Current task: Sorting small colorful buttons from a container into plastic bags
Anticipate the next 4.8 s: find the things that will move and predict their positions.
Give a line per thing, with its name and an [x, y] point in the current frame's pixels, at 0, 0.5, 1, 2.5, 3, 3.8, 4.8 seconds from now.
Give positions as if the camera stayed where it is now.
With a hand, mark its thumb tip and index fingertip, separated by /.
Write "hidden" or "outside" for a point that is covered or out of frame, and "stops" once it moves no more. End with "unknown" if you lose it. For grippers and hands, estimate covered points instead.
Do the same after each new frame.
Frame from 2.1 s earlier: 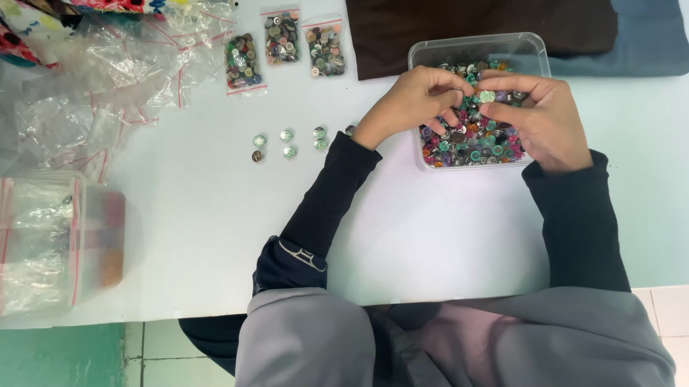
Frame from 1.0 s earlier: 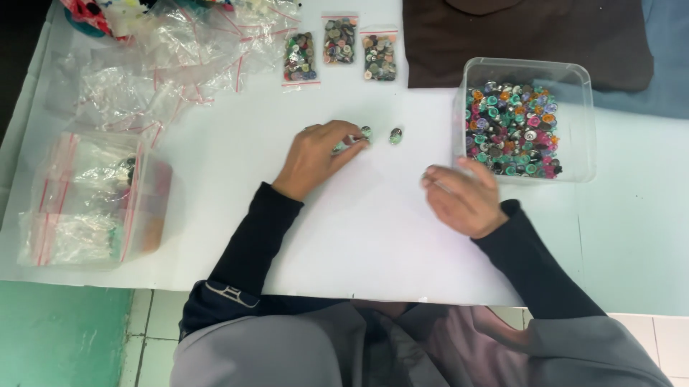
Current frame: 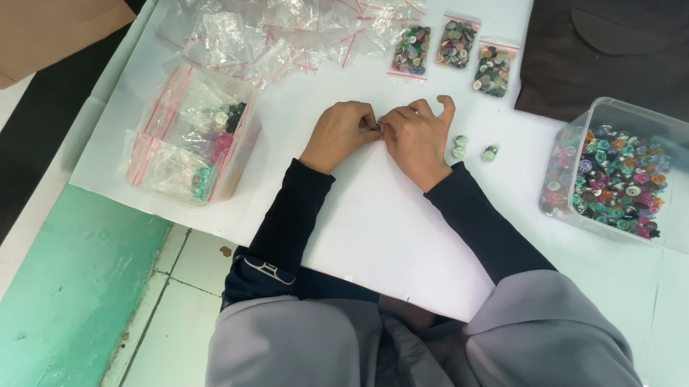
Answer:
left hand: [378, 136]/[371, 128] [353, 114]/[350, 89] [307, 61]/[271, 28] [334, 101]/[321, 72] [329, 102]/[315, 72] [340, 97]/[319, 90] [459, 116]/[458, 113]
right hand: [389, 122]/[386, 121] [365, 111]/[359, 92] [281, 52]/[303, 16] [317, 95]/[322, 74] [316, 95]/[333, 71] [324, 147]/[324, 114] [476, 119]/[477, 115]

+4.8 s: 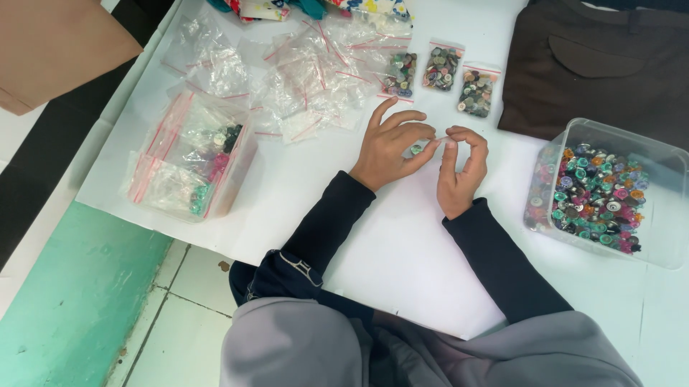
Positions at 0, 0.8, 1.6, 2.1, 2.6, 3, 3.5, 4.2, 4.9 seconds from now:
small clear zip bag: [431, 148] [414, 154] [408, 169] [344, 103] [349, 106] [386, 138] [380, 136] [343, 101] [388, 135]
pair of shiny pale green buttons: [370, 144] [370, 144] [370, 144] [370, 144] [399, 125] [432, 104] [393, 125] hidden hidden
pair of shiny pale green buttons: [387, 152] [387, 152] [387, 152] [387, 152] [387, 152] [387, 152] [387, 152] [397, 138] [413, 116]
left hand: [437, 140]/[435, 137] [424, 136]/[426, 135] [419, 133]/[437, 155] [317, 71]/[356, 64] [327, 75]/[363, 68] [391, 110]/[418, 123] [389, 103]/[412, 120] [320, 74]/[345, 64] [387, 117]/[411, 118]
right hand: [453, 142]/[454, 139] [444, 143]/[443, 135] [443, 155]/[436, 155] [379, 163]/[370, 141] [378, 153]/[367, 146] [427, 110]/[441, 88] [401, 127]/[406, 128] [383, 162]/[377, 147] [422, 116]/[416, 105]

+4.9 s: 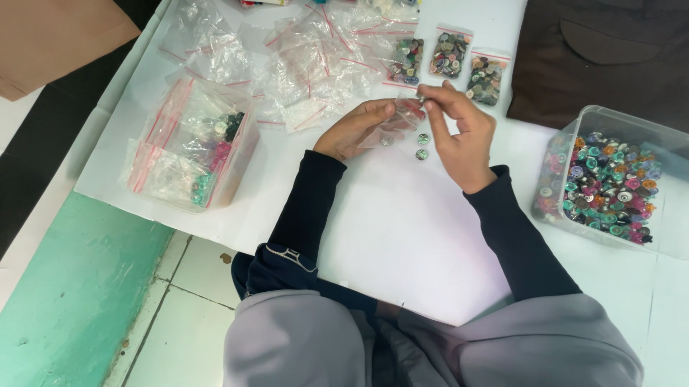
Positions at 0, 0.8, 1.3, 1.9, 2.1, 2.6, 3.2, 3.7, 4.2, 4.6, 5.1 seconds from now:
small clear zip bag: [394, 123] [371, 94] [396, 120] [402, 125] [395, 111] [434, 147] [439, 153] [427, 132] [427, 143] [425, 114] [437, 105]
pair of shiny pale green buttons: [422, 147] [422, 147] [444, 94] hidden hidden hidden hidden hidden hidden hidden hidden
pair of shiny pale green buttons: [453, 152] [453, 152] [453, 152] [453, 152] [453, 152] [490, 111] hidden hidden hidden hidden hidden
pair of shiny pale green buttons: [483, 160] [483, 160] [483, 160] [483, 160] [483, 160] [483, 160] [483, 160] [465, 142] [442, 119] hidden hidden
left hand: [394, 104]/[418, 105] [351, 64]/[379, 58] [396, 96]/[420, 96] [404, 95]/[427, 103] [388, 76]/[414, 87] [442, 113]/[460, 126] [450, 122]/[468, 134] [422, 99]/[447, 108] [431, 110]/[449, 120] [408, 80]/[439, 85] [424, 109]/[427, 105]
right hand: [431, 101]/[425, 90] [418, 162]/[407, 136] [440, 102]/[443, 78] [445, 105]/[435, 94] [451, 154]/[455, 132] [477, 120]/[481, 104] [473, 132]/[466, 127] [469, 152]/[464, 152] [444, 120]/[443, 117] [438, 115]/[457, 86] [444, 104]/[445, 104]

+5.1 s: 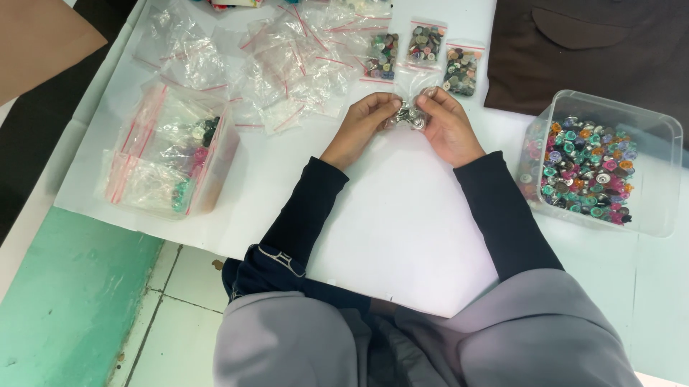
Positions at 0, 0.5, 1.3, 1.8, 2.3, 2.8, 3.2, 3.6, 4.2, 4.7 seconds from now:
small clear zip bag: [411, 99] [415, 101] [416, 103] [414, 104] [409, 108] [419, 105] [420, 102] [419, 111] [410, 114] [394, 121]
left hand: [399, 103]/[402, 99] [405, 110]/[405, 104] [415, 129]/[407, 113] [409, 124]/[408, 114] [401, 111]/[405, 108] [413, 124]/[412, 111] [407, 123]/[407, 108] [413, 131]/[412, 114] [405, 130]/[398, 121] [392, 111]/[386, 120]
right hand: [417, 97]/[419, 97] [417, 105]/[415, 100] [417, 110]/[417, 103] [418, 105]/[417, 97] [416, 103]/[412, 95] [419, 106]/[422, 95] [418, 106]/[420, 100] [409, 116]/[408, 105] [415, 108]/[414, 107] [416, 104]/[415, 99]

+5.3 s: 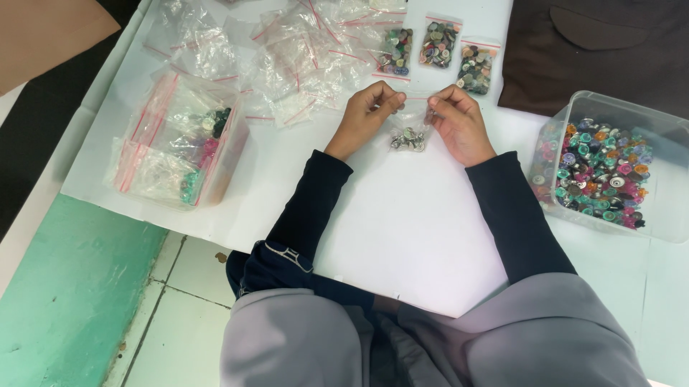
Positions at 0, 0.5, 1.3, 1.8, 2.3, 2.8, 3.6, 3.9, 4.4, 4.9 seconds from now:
small clear zip bag: [410, 125] [408, 132] [410, 129] [403, 124] [389, 123] [243, 155] [142, 194] [145, 162] [162, 159] [160, 158]
left hand: [403, 96]/[401, 104] [408, 104]/[405, 108] [408, 102]/[411, 108] [400, 94]/[405, 105] [372, 134]/[362, 115] [232, 178]/[218, 168] [116, 201]/[104, 197] [139, 168]/[115, 160] [150, 152]/[117, 151] [147, 157]/[106, 143]
right hand: [430, 100]/[431, 101] [421, 106]/[428, 110] [428, 101]/[426, 108] [427, 99]/[427, 108] [381, 147]/[385, 132] [262, 171]/[262, 153] [166, 191]/[156, 176] [171, 155]/[167, 145] [174, 161]/[182, 177] [179, 151]/[178, 156]

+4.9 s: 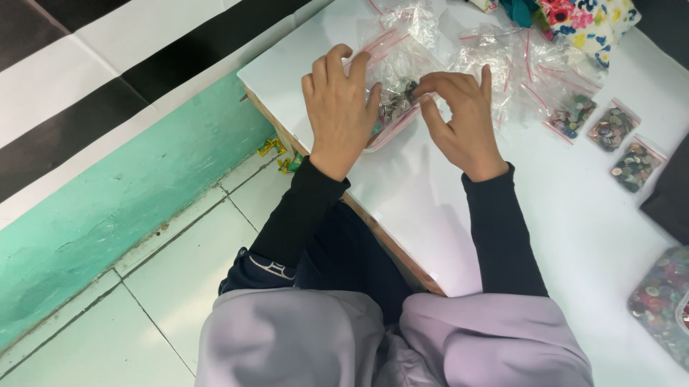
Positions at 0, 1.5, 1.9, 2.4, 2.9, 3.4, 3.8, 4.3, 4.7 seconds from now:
left hand: [373, 86]/[365, 58] outside [654, 300]/outside outside outside outside [673, 301]/outside outside outside
right hand: [427, 97]/[415, 100] outside [680, 329]/outside outside outside outside outside outside outside

